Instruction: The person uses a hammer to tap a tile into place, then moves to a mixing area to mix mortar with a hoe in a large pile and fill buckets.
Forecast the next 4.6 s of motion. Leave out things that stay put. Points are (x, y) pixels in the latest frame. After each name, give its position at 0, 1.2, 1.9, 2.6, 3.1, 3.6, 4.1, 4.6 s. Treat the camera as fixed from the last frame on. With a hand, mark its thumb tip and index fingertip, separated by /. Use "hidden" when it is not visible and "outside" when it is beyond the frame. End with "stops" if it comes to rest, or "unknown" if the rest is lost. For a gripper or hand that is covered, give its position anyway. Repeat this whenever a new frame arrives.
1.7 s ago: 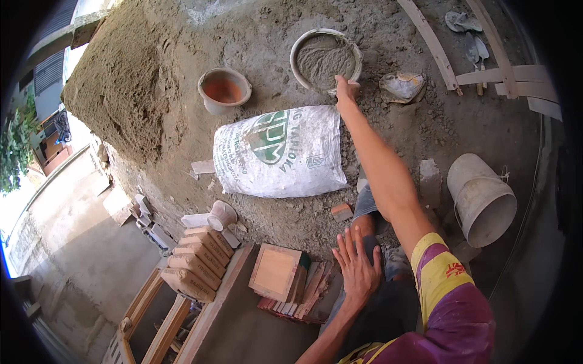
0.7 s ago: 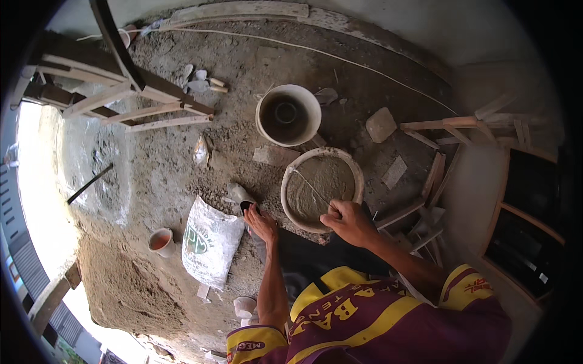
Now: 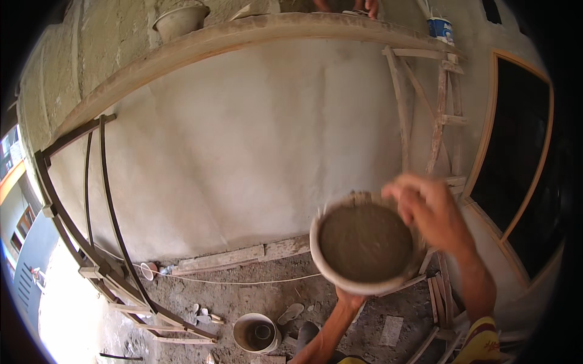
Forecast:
long wooden-handled hoe: (121, 357) (121, 357) (121, 357) (121, 357) (121, 357) (128, 359) (144, 363) outside
left hand: (341, 261)/(356, 250) (311, 352)/(292, 353) outside outside outside outside (139, 360)/(143, 362) outside

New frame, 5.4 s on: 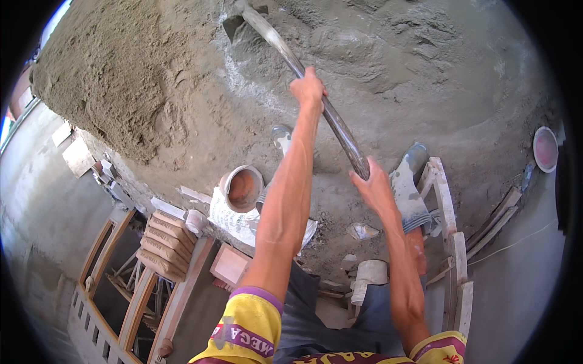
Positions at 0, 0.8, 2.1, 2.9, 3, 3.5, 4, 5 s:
long wooden-handled hoe: (302, 77) (302, 108) (301, 59) (327, 87) (308, 90) (404, 141) (314, 122) (304, 131)
left hand: (310, 67)/(313, 77) (315, 96)/(318, 107) (311, 41)/(313, 55) (316, 49)/(313, 62) (310, 70)/(313, 83) (427, 155)/(425, 165) (313, 107)/(323, 118) (318, 127)/(321, 139)
right hand: (351, 173)/(359, 170) (372, 199)/(380, 191) (322, 159)/(333, 147) (339, 166)/(344, 160) (346, 178)/(352, 170) (450, 257)/(453, 248) (391, 207)/(393, 188) (351, 235)/(363, 230)

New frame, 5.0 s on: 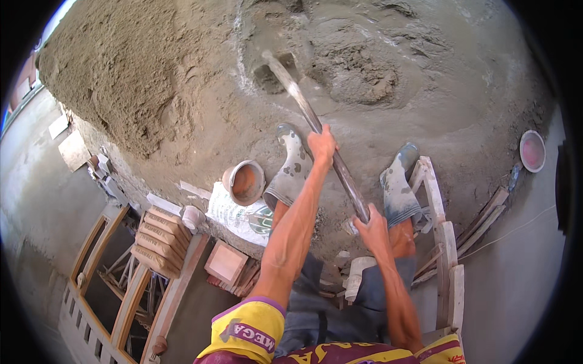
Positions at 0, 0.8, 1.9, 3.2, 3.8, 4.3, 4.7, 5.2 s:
long wooden-handled hoe: (315, 127) (370, 143) (381, 148) (364, 132) (347, 129) (319, 78) (318, 125) (410, 117)
left hand: (329, 124)/(331, 134) (381, 152)/(379, 159) (384, 157)/(380, 168) (373, 139)/(374, 152) (352, 125)/(355, 139) (328, 69)/(325, 83) (328, 124)/(328, 139) (412, 122)/(402, 129)
right hand: (355, 218)/(365, 215) (368, 250)/(373, 241) (360, 249)/(365, 239) (373, 235)/(377, 230) (367, 221)/(373, 214) (316, 173)/(321, 169) (325, 218)/(331, 216) (363, 211)/(367, 211)

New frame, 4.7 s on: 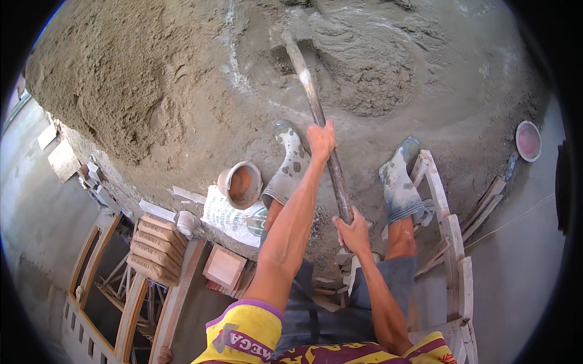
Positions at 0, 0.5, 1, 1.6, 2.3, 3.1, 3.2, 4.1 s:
long wooden-handled hoe: (320, 123) (415, 111) (375, 128) (356, 118) (385, 93) (394, 109) (364, 108) (308, 86)
left hand: (329, 121)/(330, 137) (416, 116)/(406, 123) (348, 199)/(340, 204) (243, 186)/(241, 172) (281, 141)/(270, 133) (314, 149)/(308, 141) (273, 153)/(268, 145) (218, 172)/(209, 167)
right hand: (333, 220)/(339, 218) (372, 210)/(376, 210) (351, 152)/(360, 155) (341, 106)/(344, 112) (379, 79)/(379, 85) (389, 103)/(388, 109) (357, 103)/(356, 110) (295, 82)/(300, 88)

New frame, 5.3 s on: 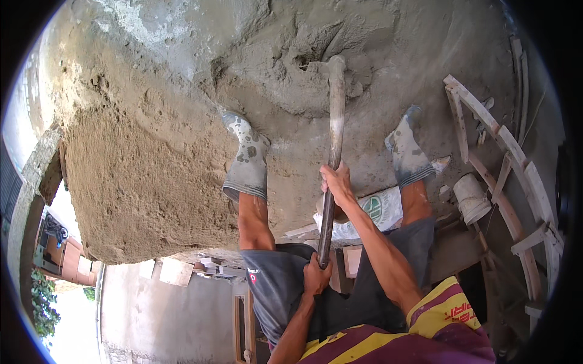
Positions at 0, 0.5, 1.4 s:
long wooden-handled hoe: (335, 150) (325, 140) (316, 130)
left hand: (331, 255)/(321, 252) (338, 239)/(329, 238) (293, 187)/(288, 195)
right hand: (322, 162)/(328, 161) (315, 147)/(320, 146) (362, 198)/(366, 200)

